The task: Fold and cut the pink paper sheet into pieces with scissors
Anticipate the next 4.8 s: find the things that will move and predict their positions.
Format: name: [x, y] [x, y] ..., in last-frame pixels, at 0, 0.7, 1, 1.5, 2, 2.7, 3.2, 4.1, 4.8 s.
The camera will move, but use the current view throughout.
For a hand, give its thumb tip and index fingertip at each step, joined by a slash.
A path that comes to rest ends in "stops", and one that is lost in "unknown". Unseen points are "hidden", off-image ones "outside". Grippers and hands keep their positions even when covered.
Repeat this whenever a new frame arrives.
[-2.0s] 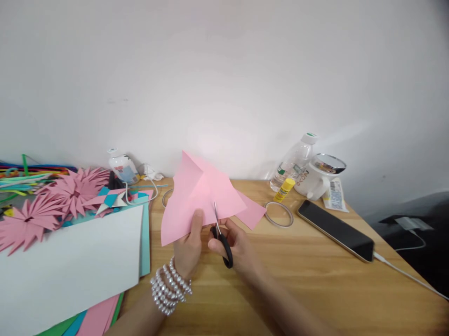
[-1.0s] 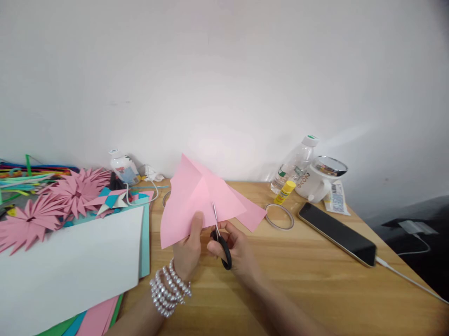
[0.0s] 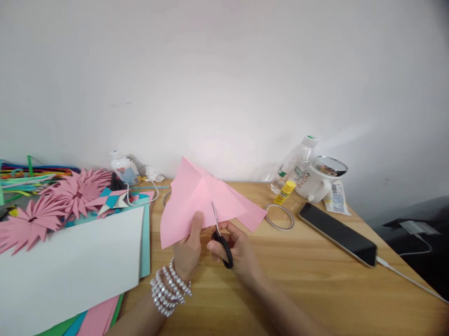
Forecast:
left hand: [197, 213]/[195, 204] [202, 218]/[201, 207] [203, 219]/[200, 207] [202, 219]/[201, 208] [203, 218]/[202, 209] [206, 221]/[208, 212] [205, 222]/[206, 210] [208, 223]/[215, 223] [209, 224]/[218, 238]
right hand: [204, 248]/[216, 237] [206, 247]/[210, 228] [207, 249]/[210, 226] [207, 247]/[209, 229] [206, 248]/[211, 230] [211, 243]/[208, 228] [210, 241]/[208, 227] [210, 243]/[213, 239] [209, 244]/[213, 247]

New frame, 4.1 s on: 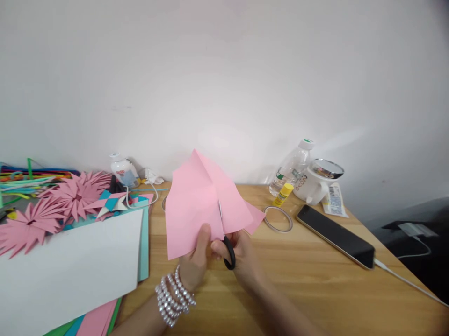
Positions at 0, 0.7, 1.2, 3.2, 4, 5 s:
large creased pink paper sheet: [205, 202] [205, 202] [206, 202] [205, 205] [223, 195] [203, 185]
black-handled scissors: [225, 239] [225, 240] [225, 240] [257, 215] [263, 214] [217, 244]
left hand: [206, 226]/[214, 226] [208, 226]/[217, 241] [209, 227]/[219, 251] [152, 194]/[188, 190] [206, 208]/[207, 203] [196, 205]/[209, 203]
right hand: [209, 245]/[212, 242] [207, 246]/[212, 250] [208, 246]/[212, 255] [242, 211]/[250, 209] [249, 209]/[255, 206] [212, 263]/[208, 247]

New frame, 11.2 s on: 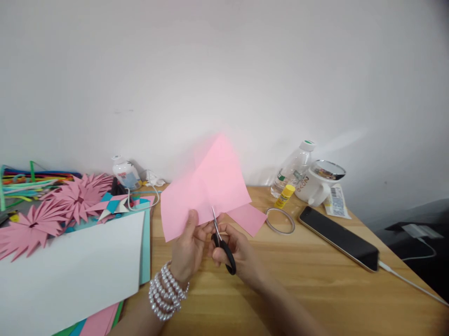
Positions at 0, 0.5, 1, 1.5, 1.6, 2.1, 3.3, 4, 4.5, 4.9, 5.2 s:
left hand: [197, 208]/[209, 201] [200, 208]/[216, 208] [200, 208]/[215, 208] [202, 210]/[221, 207] [203, 211]/[220, 205] [203, 211]/[214, 206] [202, 214]/[205, 202] [203, 215]/[202, 202] [204, 216]/[206, 204] [205, 216]/[205, 206] [206, 216]/[209, 210]
right hand: [213, 256]/[216, 238] [215, 258]/[217, 235] [217, 254]/[216, 237] [218, 255]/[217, 237] [220, 255]/[218, 235] [219, 254]/[217, 234] [217, 254]/[219, 232] [213, 251]/[219, 223] stops

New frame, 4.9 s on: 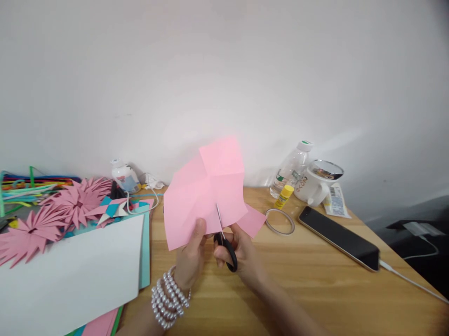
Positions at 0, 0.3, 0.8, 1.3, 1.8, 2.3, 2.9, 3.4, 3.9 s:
large creased pink paper sheet: [207, 192] [207, 192] [212, 195] [212, 195] [212, 194] [214, 196] [192, 195] stops
black-handled scissors: [222, 238] [223, 238] [226, 238] [226, 238] [226, 237] [221, 236] [200, 255] [203, 259] [202, 258]
left hand: [204, 218]/[204, 208] [205, 219]/[208, 212] [207, 222]/[210, 218] [208, 222]/[215, 220] [209, 222]/[218, 223] [210, 219]/[211, 222] [193, 210]/[202, 228] [197, 213]/[205, 228] [194, 213]/[206, 231]
right hand: [210, 253]/[217, 227] [211, 254]/[215, 224] [212, 250]/[218, 223] [211, 248]/[216, 226] [212, 248]/[216, 224] [209, 255]/[212, 223] [217, 261]/[213, 247] [332, 238]/[337, 216] [331, 239]/[336, 219]

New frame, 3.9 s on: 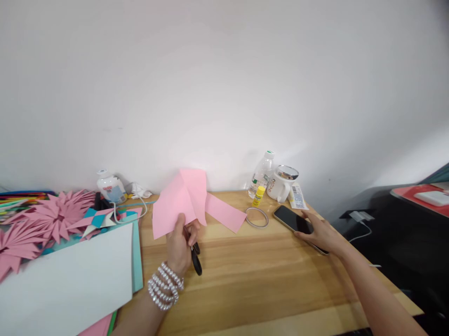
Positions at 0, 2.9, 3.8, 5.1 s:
large creased pink paper sheet: [182, 201] [205, 217] hidden [191, 191]
black-handled scissors: [194, 251] [247, 210] [236, 203] [261, 196]
left hand: [186, 213]/[197, 228] [187, 212]/[185, 216] unknown
right hand: [297, 229]/[299, 212] [236, 218]/[235, 198] [228, 206]/[225, 200] [246, 198]/[255, 194]

